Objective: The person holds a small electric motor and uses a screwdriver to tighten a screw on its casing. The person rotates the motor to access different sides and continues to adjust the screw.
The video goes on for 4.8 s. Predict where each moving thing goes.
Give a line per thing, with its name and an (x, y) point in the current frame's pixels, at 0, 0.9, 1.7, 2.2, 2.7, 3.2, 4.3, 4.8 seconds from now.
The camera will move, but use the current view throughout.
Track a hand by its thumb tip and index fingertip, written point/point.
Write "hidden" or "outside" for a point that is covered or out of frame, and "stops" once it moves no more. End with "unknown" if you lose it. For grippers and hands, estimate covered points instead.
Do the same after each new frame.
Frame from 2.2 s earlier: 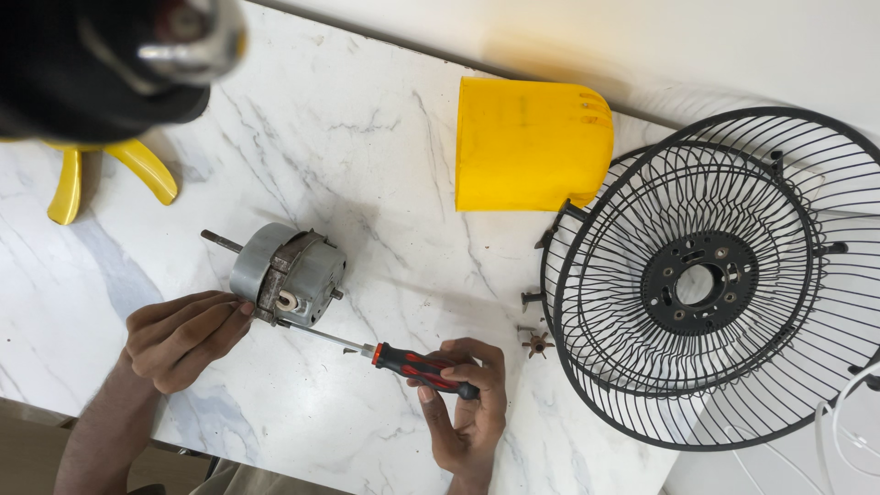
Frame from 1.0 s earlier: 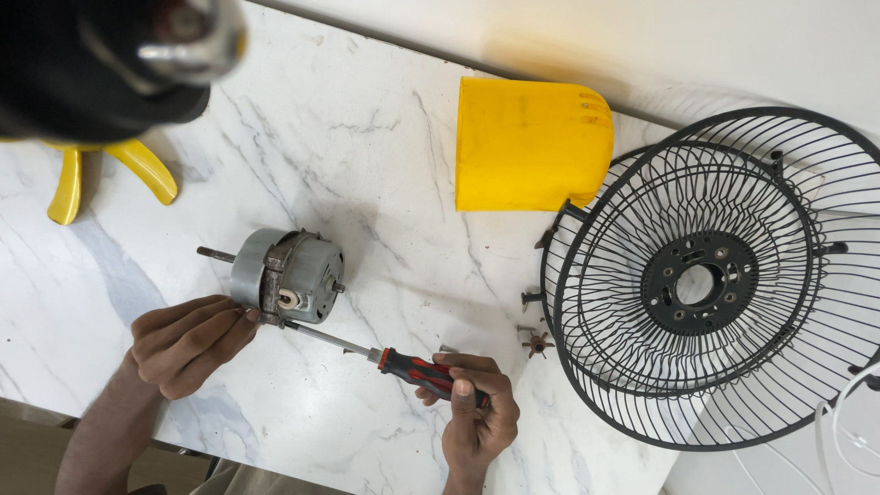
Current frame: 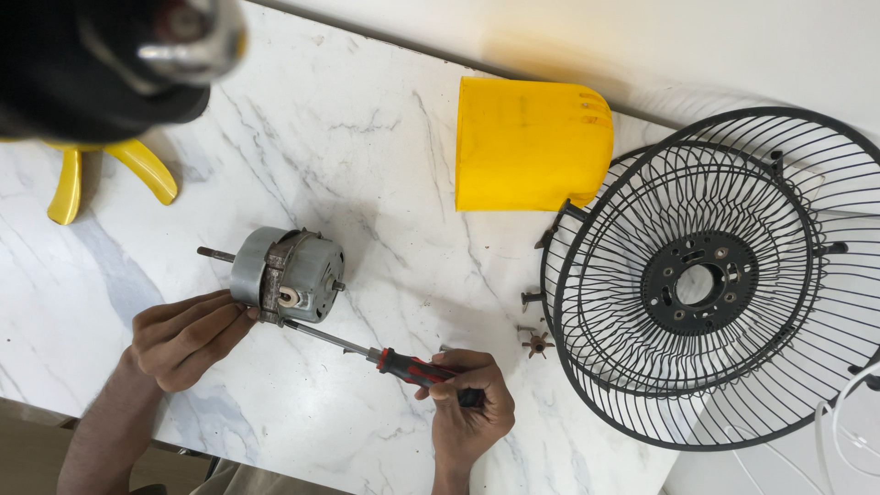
right hand: (432, 367)/(447, 377) (420, 384)/(444, 364) (409, 398)/(439, 374) (409, 402)/(444, 374) (413, 403)/(446, 378) (416, 394)/(447, 377) stops

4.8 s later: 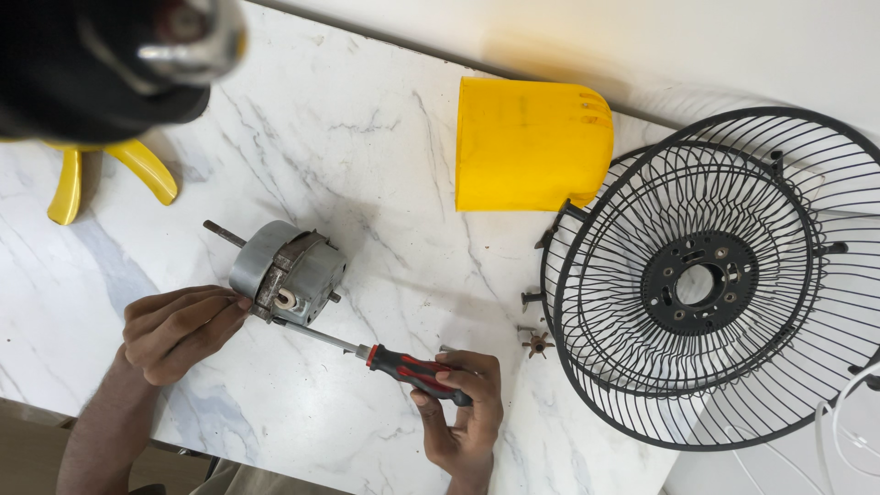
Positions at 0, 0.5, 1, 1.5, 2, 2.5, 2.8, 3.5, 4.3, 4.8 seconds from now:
right hand: (415, 387)/(444, 370) (411, 385)/(442, 367) (408, 389)/(442, 368) (417, 382)/(445, 362) (416, 377)/(443, 354) (412, 383)/(443, 359) (411, 391)/(441, 374) (409, 399)/(432, 368) (452, 357)/(447, 351) (423, 404)/(443, 379)

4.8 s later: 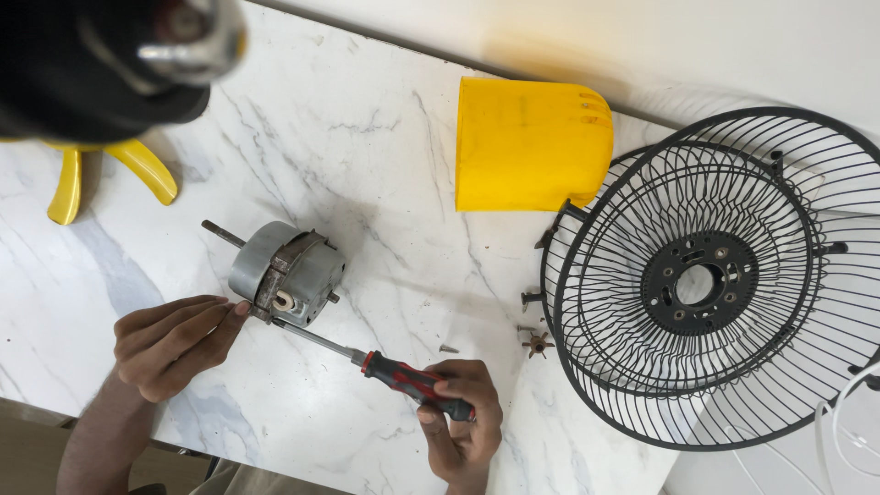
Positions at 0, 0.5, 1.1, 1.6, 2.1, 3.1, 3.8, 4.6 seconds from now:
right hand: (422, 404)/(442, 379) (418, 406)/(436, 389) (419, 390)/(439, 373) (425, 408)/(446, 378) (435, 368)/(451, 344) (422, 404)/(440, 390) (415, 409)/(436, 397) (419, 403)/(438, 388)

